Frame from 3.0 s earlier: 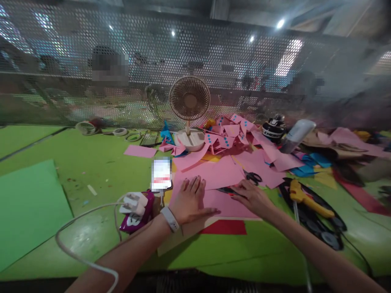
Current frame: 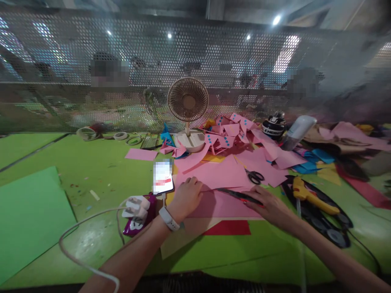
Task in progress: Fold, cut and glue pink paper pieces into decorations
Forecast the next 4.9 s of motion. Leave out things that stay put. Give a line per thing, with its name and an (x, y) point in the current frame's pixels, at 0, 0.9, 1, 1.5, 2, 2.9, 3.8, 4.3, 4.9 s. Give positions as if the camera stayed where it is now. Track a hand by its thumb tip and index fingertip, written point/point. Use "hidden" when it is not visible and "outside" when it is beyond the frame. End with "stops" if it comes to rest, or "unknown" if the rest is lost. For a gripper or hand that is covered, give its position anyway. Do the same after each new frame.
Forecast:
red and black craft knife: (242, 196) (246, 173) (246, 173) (245, 171) (243, 177) (251, 181) (248, 191) (255, 199) (254, 199)
pink paper sheet: (213, 176) (213, 177) (212, 177) (214, 177) (213, 178) (218, 170) (210, 178) (211, 177) (212, 175)
left hand: (201, 193)/(203, 189) (207, 199)/(210, 190) (206, 198)/(211, 190) (205, 192)/(202, 178) (205, 194)/(201, 182) (207, 182)/(211, 174) (217, 205)/(223, 207) (223, 211)/(227, 198) (233, 214)/(229, 192)
right hand: (247, 202)/(241, 195) (244, 180)/(250, 176) unknown

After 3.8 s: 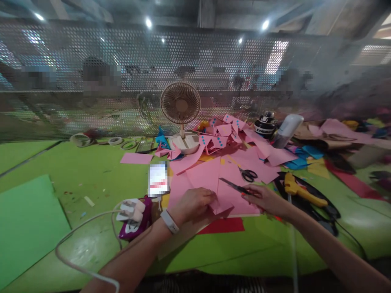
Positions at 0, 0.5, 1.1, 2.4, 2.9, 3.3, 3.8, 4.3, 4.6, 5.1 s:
red and black craft knife: (241, 190) (254, 198) (253, 199) (247, 210) (246, 212) (244, 214) (243, 215) (239, 213) (235, 213) (249, 212)
left hand: (211, 204)/(218, 206) (217, 210)/(221, 198) (226, 212)/(223, 192) unknown
right hand: (243, 195)/(240, 192) (252, 205)/(246, 200) (255, 203)/(247, 193) (253, 217)/(243, 204) (252, 220)/(245, 208) (254, 224)/(246, 212) (253, 225)/(244, 214) (250, 224)/(241, 209) (249, 226)/(239, 212) (255, 216)/(243, 201)

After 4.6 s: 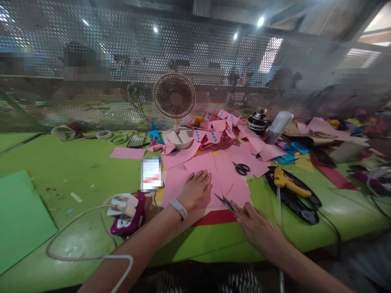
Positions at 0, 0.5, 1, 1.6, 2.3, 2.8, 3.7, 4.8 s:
red and black craft knife: (229, 204) (242, 201) (225, 162) (230, 168) stops
left hand: (210, 185)/(212, 175) (213, 190)/(210, 176) (222, 210)/(212, 179) (222, 206)/(210, 179) (213, 195)/(209, 180) (217, 201)/(208, 181) (197, 169)/(197, 163) (207, 186)/(206, 188)
right hand: (241, 218)/(232, 205) (246, 207)/(236, 194) (230, 167)/(229, 164) (220, 186)/(221, 182) (220, 192)/(221, 183) (221, 192)/(221, 183) (230, 179)/(221, 175) (249, 169)/(238, 156)

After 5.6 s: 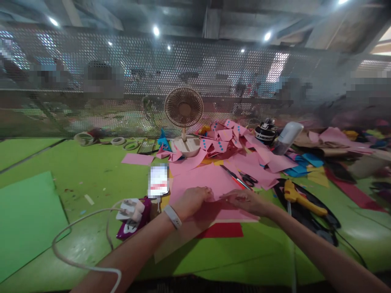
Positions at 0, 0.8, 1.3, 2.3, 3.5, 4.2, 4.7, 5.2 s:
right hand: (228, 201)/(220, 200) (231, 195)/(222, 191) (221, 199)/(221, 200) (221, 195)/(226, 200) (227, 195)/(234, 199) (246, 191)/(250, 196) (214, 211)/(215, 190) unknown

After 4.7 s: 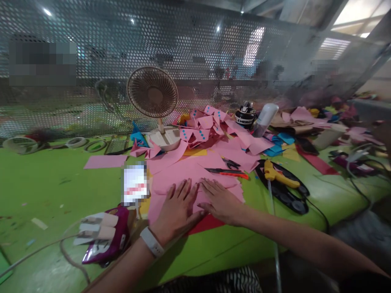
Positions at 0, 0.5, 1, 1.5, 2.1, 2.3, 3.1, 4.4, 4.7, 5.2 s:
left hand: (204, 214)/(200, 185) (205, 214)/(200, 186) (205, 217)/(200, 188) (203, 218)/(195, 187) (207, 226)/(201, 192) (206, 222)/(200, 191) (205, 220)/(199, 192) (200, 231)/(194, 192) stops

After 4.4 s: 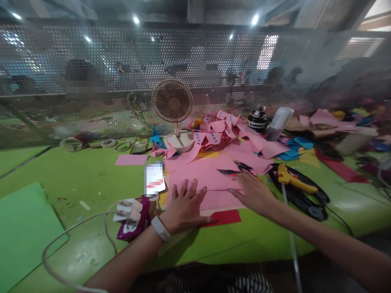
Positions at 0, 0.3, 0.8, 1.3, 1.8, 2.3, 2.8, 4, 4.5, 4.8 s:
left hand: (211, 222)/(207, 188) (210, 222)/(206, 187) (211, 221)/(207, 187) (217, 213)/(213, 187) (217, 185)/(206, 195) (215, 191)/(200, 196) (188, 198)/(177, 199) (201, 192)/(206, 188) (198, 188)/(202, 188) (198, 186)/(201, 186)
right hand: (228, 190)/(231, 182) (207, 191)/(217, 193) (232, 191)/(242, 194) (227, 187)/(235, 190) (220, 190)/(230, 193) (219, 191)/(230, 193) (220, 191)/(230, 193) (225, 187)/(220, 187) (221, 186)/(221, 186) (220, 184)/(221, 187)

